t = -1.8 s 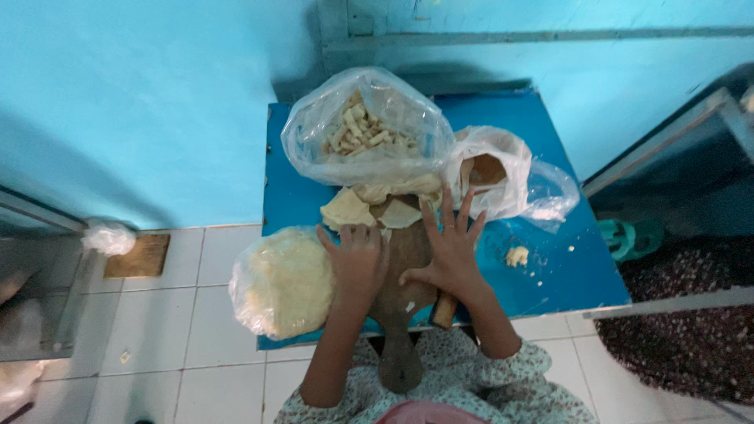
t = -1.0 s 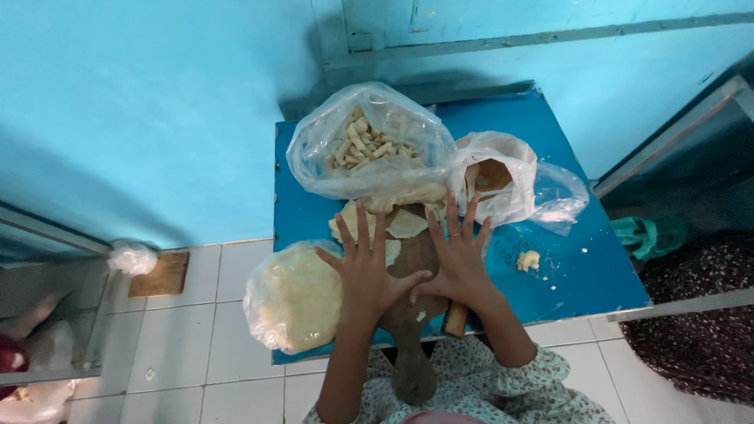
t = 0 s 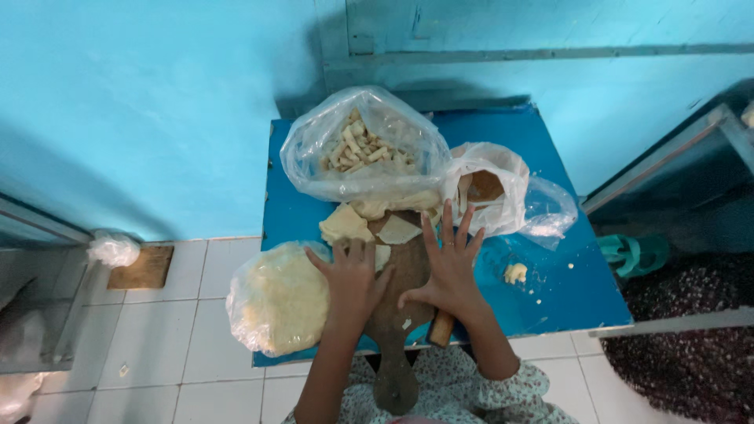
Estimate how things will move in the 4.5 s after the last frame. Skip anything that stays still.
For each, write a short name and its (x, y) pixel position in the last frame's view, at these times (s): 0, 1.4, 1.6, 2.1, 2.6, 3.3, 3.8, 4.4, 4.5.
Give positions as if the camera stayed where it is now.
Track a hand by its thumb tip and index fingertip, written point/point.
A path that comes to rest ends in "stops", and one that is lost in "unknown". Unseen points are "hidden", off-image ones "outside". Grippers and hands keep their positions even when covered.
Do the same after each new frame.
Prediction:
thin pastry wrapper piece: hidden (397, 245) (409, 232) (393, 232) stops
thin pastry wrapper piece: (381, 256) (377, 255) (369, 246) (345, 243) (349, 244) (398, 252) stops
left hand: (390, 267)/(369, 245) (367, 249)/(359, 248) (355, 245)/(350, 246) (333, 243)/(329, 242) (337, 243)/(335, 242) (386, 252)/(381, 239) (385, 256)/(381, 240) (341, 228)/(339, 223) (345, 231)/(339, 226)
right hand: (395, 304)/(425, 214) (411, 232)/(426, 197) (427, 217)/(447, 185) (395, 240)/(388, 215) (389, 247)/(385, 219) (411, 245)/(413, 208) (413, 244)/(415, 205) (410, 245)/(413, 215) (410, 246)/(414, 217)

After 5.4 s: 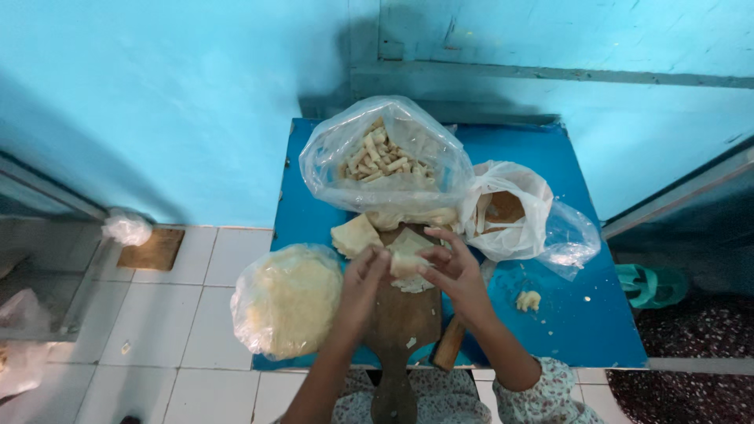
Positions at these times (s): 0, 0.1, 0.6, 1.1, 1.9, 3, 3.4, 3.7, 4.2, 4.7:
thin pastry wrapper piece: (405, 264) (416, 273) (418, 296) (412, 280) stops
thin lacy pastry wrapper piece: hidden hidden hidden hidden (355, 231) (359, 236) (338, 233) (379, 268) (414, 297) (413, 298)
left hand: (386, 259)/(391, 257) (401, 266)/(401, 262) (411, 293)/(408, 284) (395, 282)/(388, 276) (361, 253)/(363, 247) (344, 225)/(340, 225) (315, 216)/(313, 218) (350, 243)/(353, 238) (399, 289)/(395, 271) (400, 299)/(394, 281)
right hand: (422, 271)/(429, 235) (428, 268)/(437, 231) (424, 302)/(424, 254) (420, 281)/(429, 237) (424, 280)/(433, 246) (440, 288)/(446, 257) (429, 290)/(431, 264) (421, 292)/(421, 247) (424, 287)/(431, 253) (424, 281)/(428, 250)

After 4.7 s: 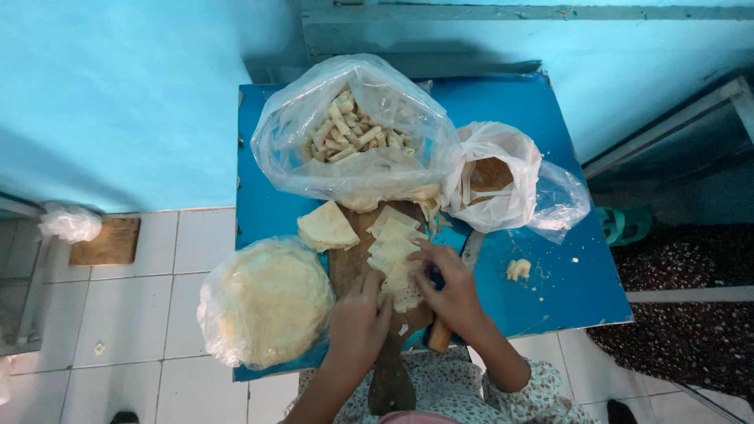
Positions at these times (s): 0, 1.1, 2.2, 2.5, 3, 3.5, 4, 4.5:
left hand: (389, 298)/(380, 279) (373, 265)/(372, 260) (417, 304)/(411, 285) (405, 302)/(401, 285) (395, 303)/(390, 288) (392, 301)/(388, 290) stops
right hand: (415, 275)/(416, 241) (401, 257)/(393, 222) (531, 303)/(519, 272) (515, 292)/(502, 274) (420, 291)/(397, 264) (427, 280)/(408, 255) (431, 283)/(412, 265) (417, 270)/(391, 247)

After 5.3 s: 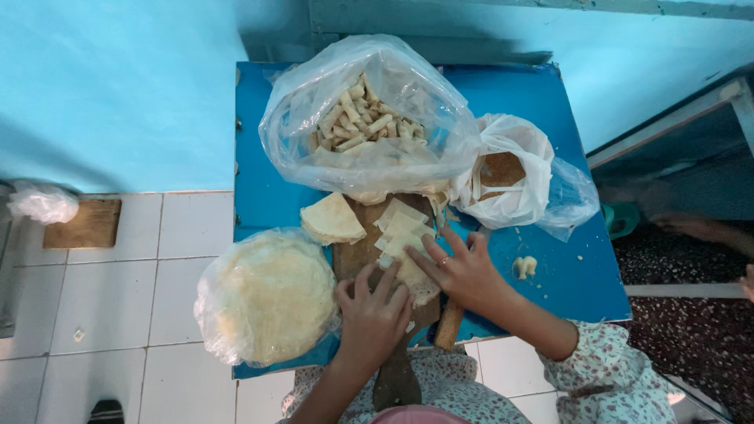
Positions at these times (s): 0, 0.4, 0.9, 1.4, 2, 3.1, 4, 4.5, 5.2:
left hand: (406, 301)/(401, 293) (410, 301)/(401, 293) (416, 298)/(394, 264) (415, 300)/(395, 265) (416, 300)/(398, 269) (409, 298)/(400, 279) (417, 279)/(404, 254) (412, 281)/(392, 239) (410, 278)/(387, 236)
right hand: (437, 268)/(410, 246) (433, 250)/(406, 229) (433, 250)/(413, 225) (428, 260)/(404, 233) (430, 248)/(399, 219) (432, 246)/(407, 213) (537, 291)/(528, 262) (470, 249)/(441, 223) (426, 221)/(407, 196)

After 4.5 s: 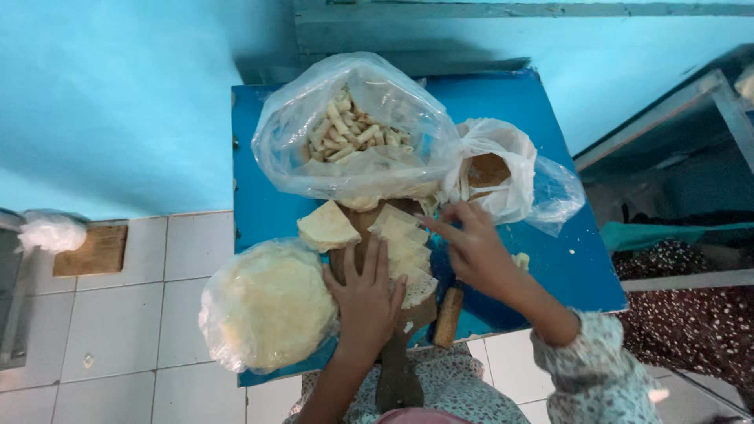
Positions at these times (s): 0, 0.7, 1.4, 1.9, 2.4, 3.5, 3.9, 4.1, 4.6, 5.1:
white plastic spoon: (464, 179) (464, 179) (479, 173) (491, 168) (484, 180) (491, 192) (492, 188) (495, 183) (489, 214) (500, 183)
left hand: (403, 278)/(381, 239) (401, 276)/(377, 237) (405, 281)/(384, 242) (407, 285)/(385, 247) (407, 289)/(391, 260) (400, 301)/(389, 281) (406, 300)/(384, 284) (406, 299)/(385, 288) (394, 296)/(391, 281) (401, 300)/(388, 288)
right hand: (456, 244)/(425, 221) (414, 221)/(394, 199) (453, 187)/(468, 172) (503, 169)/(508, 157) (498, 172)/(514, 158) (509, 195)/(522, 190) (519, 181)/(546, 172) (529, 177)/(558, 166) (529, 209)/(557, 199) (532, 177)/(556, 170)

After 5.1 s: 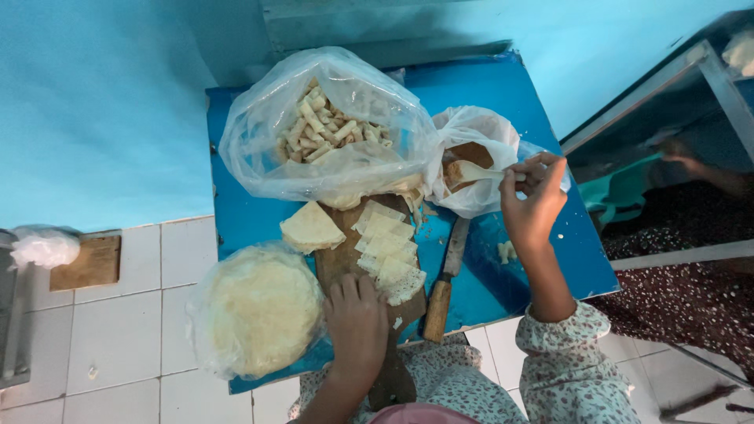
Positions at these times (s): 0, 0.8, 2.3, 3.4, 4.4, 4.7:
white plastic spoon: (479, 173) (428, 265) (482, 179) (438, 167) stops
left hand: (384, 299)/(370, 287) (374, 286)/(359, 265) (393, 298)/(376, 278) (388, 315)/(387, 290) stops
right hand: (508, 166)/(532, 158) (460, 252)/(477, 236) (506, 179)/(530, 167) (405, 285)/(420, 268) stops

